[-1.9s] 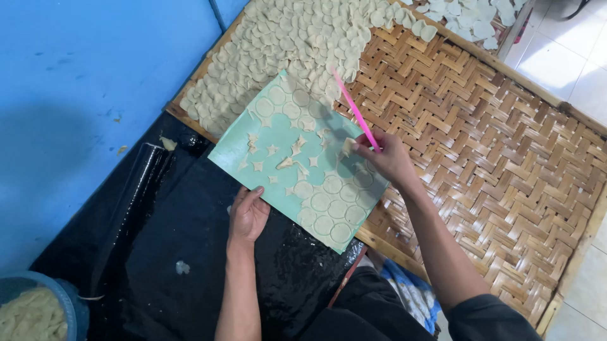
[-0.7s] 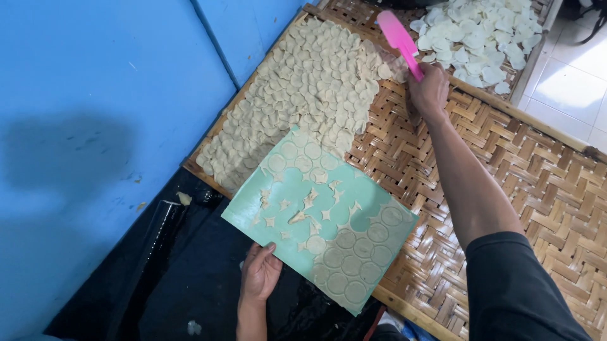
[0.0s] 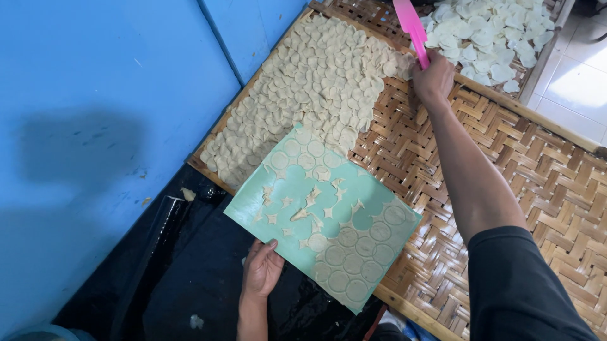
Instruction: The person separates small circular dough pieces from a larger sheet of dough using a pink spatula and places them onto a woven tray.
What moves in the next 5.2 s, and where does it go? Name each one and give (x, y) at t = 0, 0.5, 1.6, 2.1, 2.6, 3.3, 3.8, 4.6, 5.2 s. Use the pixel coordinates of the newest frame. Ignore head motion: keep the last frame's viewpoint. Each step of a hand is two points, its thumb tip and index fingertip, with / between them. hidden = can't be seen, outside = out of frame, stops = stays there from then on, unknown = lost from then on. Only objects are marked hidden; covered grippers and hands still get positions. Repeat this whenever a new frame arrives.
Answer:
green plastic sheet with cut dough: (322, 218) (320, 218) (313, 218) (312, 218) (315, 219) (316, 220) (316, 222) (334, 232) (275, 212)
pink spatula: (414, 27) (418, 44) (440, 235) (433, 233) (429, 214) (441, 99) (445, 102) (420, 200) (402, 222)
round dough piece: (407, 64) (449, 96) (449, 96) (449, 96) (449, 96) hidden hidden hidden hidden
round dough piece: (395, 215) (395, 215) (395, 215) (395, 215) (391, 196) (430, 80) (446, 99) stops
left hand: (273, 241)/(275, 222) (272, 246)/(276, 228) (270, 247)/(274, 227) (270, 247)/(273, 228) (270, 248)/(273, 230) (268, 248)/(273, 229) (277, 252)/(276, 231) (318, 267)/(318, 272) (291, 255)/(304, 257)
right hand: (417, 64)/(422, 57) (424, 64)/(426, 70) (463, 266)/(465, 252) (461, 266)/(460, 250) (456, 247)/(453, 240) (448, 121)/(451, 117) (465, 143)/(462, 118) (435, 239)/(437, 216) (424, 262)/(424, 236)

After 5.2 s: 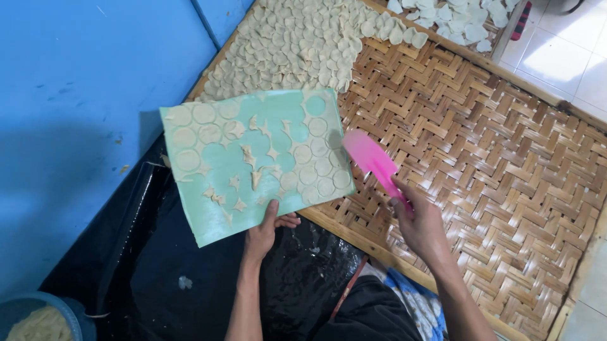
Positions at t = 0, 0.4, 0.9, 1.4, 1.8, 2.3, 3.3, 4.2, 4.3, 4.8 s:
pink spatula: (377, 166) (332, 186) (322, 187) (320, 187) (324, 191) (322, 190) (319, 191) (320, 193) (320, 192) (323, 180)
round dough piece: hidden hidden (283, 181) (283, 181) (283, 181) (283, 181) (281, 182) (284, 184) (284, 183) (294, 168)
right hand: (397, 200)/(397, 178) (356, 219)/(353, 197) (347, 220)/(343, 197) (346, 214)/(342, 197) (351, 219)/(347, 201) (347, 217)/(345, 201) (344, 217)/(342, 203) (346, 214)/(341, 210) (345, 213)/(340, 207) (350, 206)/(348, 196)

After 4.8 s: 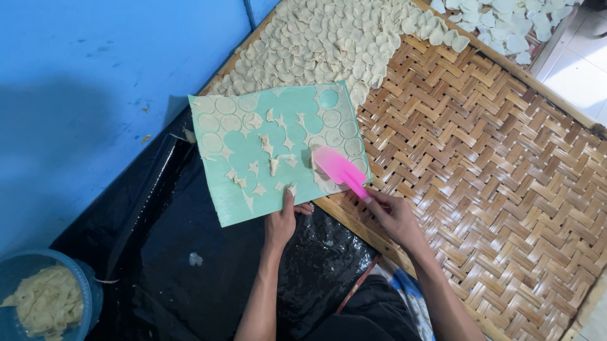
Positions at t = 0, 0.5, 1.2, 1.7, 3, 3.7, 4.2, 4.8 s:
pink spatula: (343, 171) (346, 167) (345, 174) (339, 176) (430, 52) (278, 164) (285, 151) (256, 147)
round dough piece: (315, 156) (307, 163) (307, 163) (305, 163) (419, 28) hidden hidden hidden
right hand: (368, 200)/(366, 190) (366, 194)/(367, 179) (367, 198)/(367, 185) (361, 199)/(356, 195) (433, 78)/(437, 72) (307, 192)/(305, 182) (308, 187)/(310, 181) (294, 171)/(287, 153)

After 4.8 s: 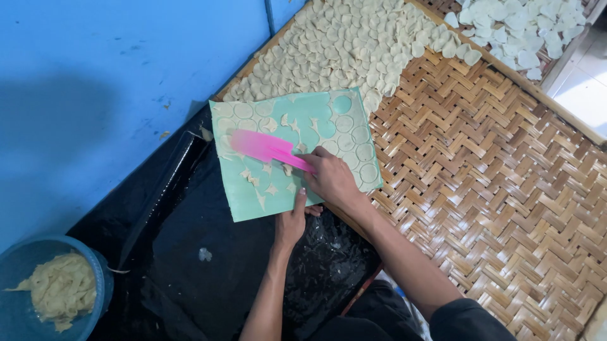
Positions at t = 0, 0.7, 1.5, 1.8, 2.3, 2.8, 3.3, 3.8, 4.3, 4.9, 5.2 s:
pink spatula: (270, 150) (371, 188) (377, 194) (373, 188) (363, 182) (377, 195) (371, 197) (371, 203) (368, 207) (360, 206) (361, 210)
round dough piece: hidden hidden (339, 187) (339, 187) (339, 187) (339, 187) (338, 185) (337, 189) (338, 195) (326, 199) (327, 201)
right hand: (307, 175)/(300, 157) (393, 220)/(394, 200) (399, 223)/(401, 206) (399, 218)/(396, 200) (392, 210)/(386, 194) (400, 222)/(400, 208) (394, 221)/(393, 208) (396, 227)/(392, 215) (397, 228)/(389, 223) (388, 225)/(384, 223) (390, 228)/(385, 233)

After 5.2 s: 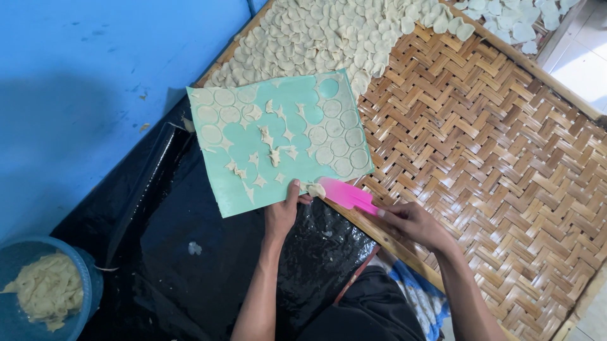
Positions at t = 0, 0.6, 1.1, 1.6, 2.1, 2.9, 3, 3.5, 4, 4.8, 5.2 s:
pink spatula: (352, 197) (402, 134) (437, 37) (446, 26) (379, 165) (382, 174) (379, 173) (376, 178) (380, 177) (447, 44) (444, 38)
round dough piece: (317, 189) (375, 114) (413, 15) (412, 19) hidden hidden hidden hidden hidden hidden hidden
round dough piece: hidden (344, 164) (344, 164) (344, 164) (344, 164) (344, 164) (344, 164) (344, 165) (347, 165) (430, 21) (423, 22)
right hand: (381, 214)/(377, 219) (422, 164)/(415, 165) (443, 64)/(442, 64) (456, 64)/(464, 40) (401, 194)/(401, 174) (402, 204)/(403, 187) (400, 203)/(400, 187) (402, 205)/(399, 192) (405, 205)/(399, 194) (452, 74)/(453, 69) (459, 70)/(461, 48)

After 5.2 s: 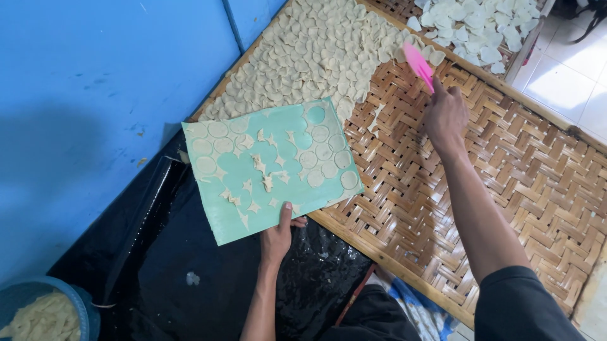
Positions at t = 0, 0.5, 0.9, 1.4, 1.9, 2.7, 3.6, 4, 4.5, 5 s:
pink spatula: (420, 68) (413, 132) (395, 132) (307, 176) (356, 175) (354, 185) (348, 196) (354, 187) (346, 192) (342, 194)
thin dough scrap: (376, 117) (376, 117) (371, 116) (271, 166) stops
right hand: (437, 96)/(437, 76) (428, 157)/(432, 151) (413, 159)/(413, 151) (340, 199)/(332, 183) (381, 205)/(380, 187) (377, 212)/(376, 196) (376, 222)/(370, 206) (376, 214)/(377, 202) (369, 218)/(365, 203) (367, 220)/(362, 208)

